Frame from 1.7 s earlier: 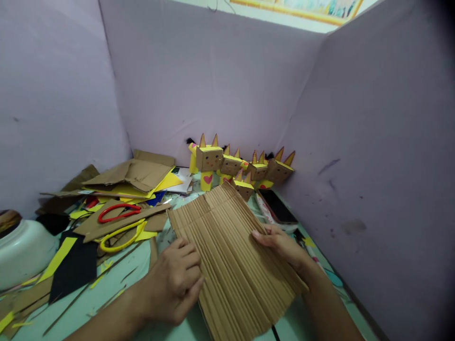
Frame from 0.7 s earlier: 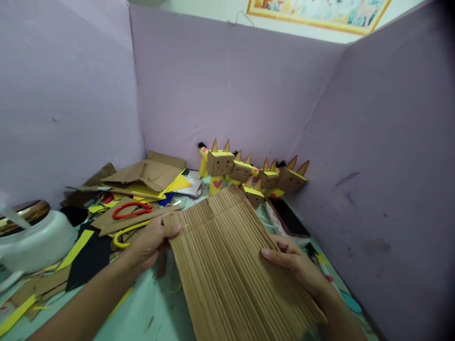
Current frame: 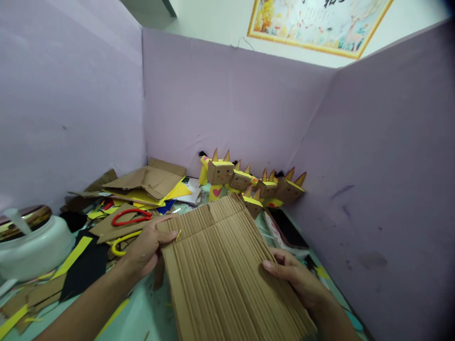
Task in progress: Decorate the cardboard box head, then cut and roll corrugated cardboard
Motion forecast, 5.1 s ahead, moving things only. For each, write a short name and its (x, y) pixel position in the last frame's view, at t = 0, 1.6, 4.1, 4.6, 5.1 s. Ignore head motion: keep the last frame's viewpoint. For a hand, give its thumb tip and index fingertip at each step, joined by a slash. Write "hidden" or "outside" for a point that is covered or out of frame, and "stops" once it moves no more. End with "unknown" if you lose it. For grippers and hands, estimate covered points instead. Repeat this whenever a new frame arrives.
corrugated cardboard sheet: (229, 279) (224, 282) (212, 319) (214, 315) (209, 323)
left hand: (185, 235)/(185, 215) (183, 229)/(184, 219) (178, 225)/(165, 234) (186, 245)/(179, 247) unknown
right hand: (264, 266)/(253, 263) (261, 261)/(255, 264) (241, 276)/(250, 286) (242, 275)/(249, 287) (241, 280)/(250, 292)

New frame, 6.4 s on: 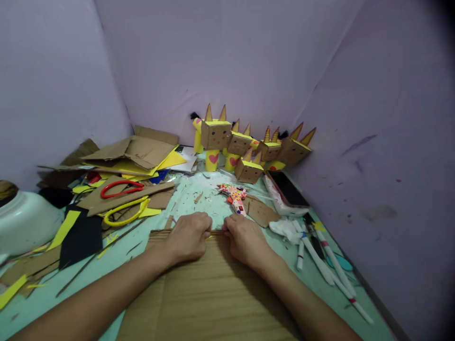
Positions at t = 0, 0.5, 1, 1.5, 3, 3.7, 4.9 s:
corrugated cardboard sheet: (211, 298) (211, 294) (207, 301) (206, 291) (209, 281) (209, 301) (212, 314)
left hand: (202, 233)/(206, 237) (210, 232)/(211, 236) (206, 240)/(214, 239) (209, 224)/(210, 231) (201, 212)/(201, 215) (209, 244)/(203, 241) (206, 264)/(211, 262)
right hand: (230, 234)/(223, 234) (226, 237)/(217, 232) (230, 240)/(222, 238) (228, 230)/(219, 225) (328, 206)/(306, 195) (223, 245)/(221, 236) (233, 259)/(223, 259)

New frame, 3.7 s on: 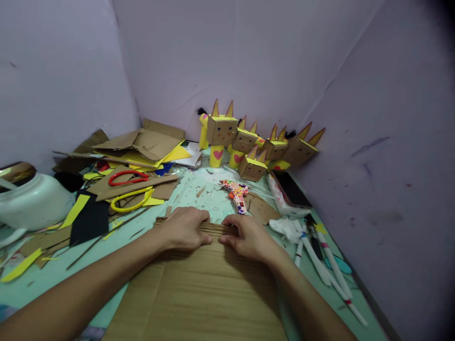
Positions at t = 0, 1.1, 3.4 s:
corrugated cardboard sheet: (205, 286) (207, 299) (204, 294)
left hand: (208, 236)/(203, 232) (204, 254)/(209, 252) (125, 271)/(167, 253)
right hand: (222, 238)/(221, 229) (230, 251)/(221, 251) (296, 324)/(277, 299)

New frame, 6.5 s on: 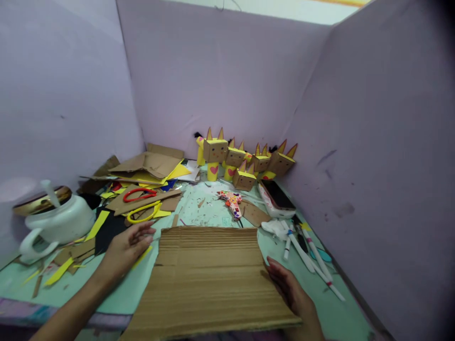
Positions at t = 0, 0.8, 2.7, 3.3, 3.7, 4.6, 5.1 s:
corrugated cardboard sheet: (210, 279) (225, 202) (207, 233) (209, 223) (209, 223) (208, 229) (230, 218)
left hand: (156, 237)/(156, 226) (174, 198)/(172, 203) (189, 215)/(206, 225) (204, 216)/(205, 205) (204, 218)/(201, 207) (210, 224)/(202, 204) unknown
right hand: (270, 282)/(269, 265) (258, 213)/(246, 206) (234, 221)/(205, 223) (217, 243)/(207, 217) (217, 242)/(207, 216) (206, 252)/(217, 216) (225, 233)/(230, 213)

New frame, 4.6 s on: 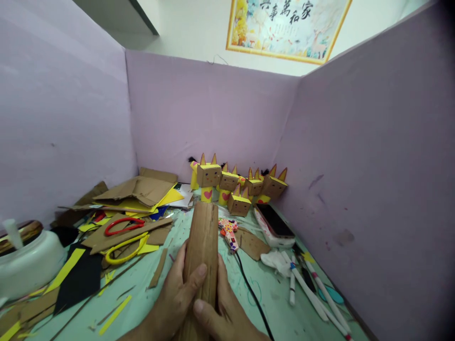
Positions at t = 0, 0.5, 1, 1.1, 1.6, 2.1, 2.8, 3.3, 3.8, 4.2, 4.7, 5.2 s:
corrugated cardboard sheet: (201, 270) (226, 254) (230, 252) (229, 253) (225, 257) (232, 255) (209, 239) (210, 256) (206, 260) (206, 258) (204, 261) (210, 266)
right hand: (198, 305)/(212, 251) (221, 275)/(226, 246) (231, 264)/(229, 236) (231, 266)/(229, 242) (223, 267)/(229, 256) (232, 253)/(235, 256) (268, 235)/(274, 231) (253, 275)/(251, 239) (251, 249)/(253, 254) (256, 256)/(249, 246) (251, 267)/(251, 244) (248, 272)/(249, 253)

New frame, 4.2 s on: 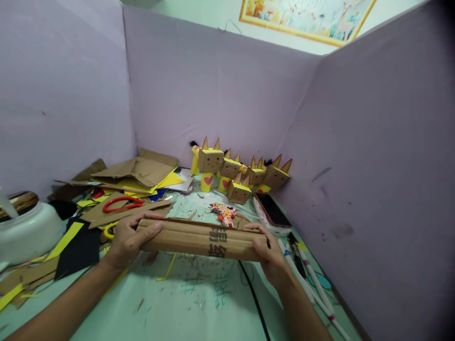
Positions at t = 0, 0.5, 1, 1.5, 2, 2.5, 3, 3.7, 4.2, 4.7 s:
corrugated cardboard sheet: (203, 240) (201, 242) (206, 247) (210, 253) (210, 252) (205, 242) (197, 238) (208, 249) (208, 260) (210, 265)
left hand: (161, 222)/(160, 219) (154, 228)/(153, 228) (166, 246)/(172, 226) (165, 238)/(180, 226) (169, 234)/(179, 224) (161, 235)/(182, 223) (179, 244)/(204, 233) (216, 222)/(208, 215) (215, 222)/(209, 216) unknown
right hand: (253, 241)/(246, 231) (247, 251)/(248, 229) (243, 255)/(246, 237) (237, 299)/(257, 233) (244, 333)/(259, 237) (225, 271)/(226, 234) (213, 276)/(213, 238) (222, 252)/(196, 247) (216, 251)/(203, 239) (212, 245)/(205, 235)

